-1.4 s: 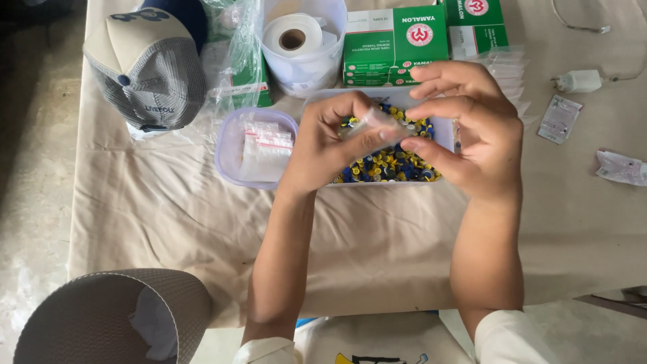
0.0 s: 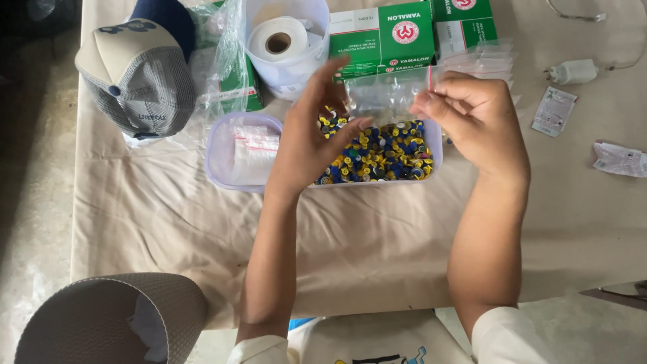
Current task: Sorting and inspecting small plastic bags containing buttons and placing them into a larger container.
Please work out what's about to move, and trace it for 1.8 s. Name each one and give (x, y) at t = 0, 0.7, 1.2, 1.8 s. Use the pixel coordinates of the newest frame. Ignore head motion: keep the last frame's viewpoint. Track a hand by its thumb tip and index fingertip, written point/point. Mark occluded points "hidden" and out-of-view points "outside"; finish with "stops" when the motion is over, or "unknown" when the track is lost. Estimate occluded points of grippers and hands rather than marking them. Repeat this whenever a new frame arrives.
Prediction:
small clear zip bag: (389, 96) (326, 94) (339, 99) (341, 101)
left hand: (372, 118)/(346, 61) (349, 104)/(328, 69) (361, 116)/(343, 80) (363, 115)/(345, 82)
right hand: (420, 96)/(416, 110) (399, 104)/(387, 92) (381, 130)/(377, 130) (402, 106)/(390, 106)

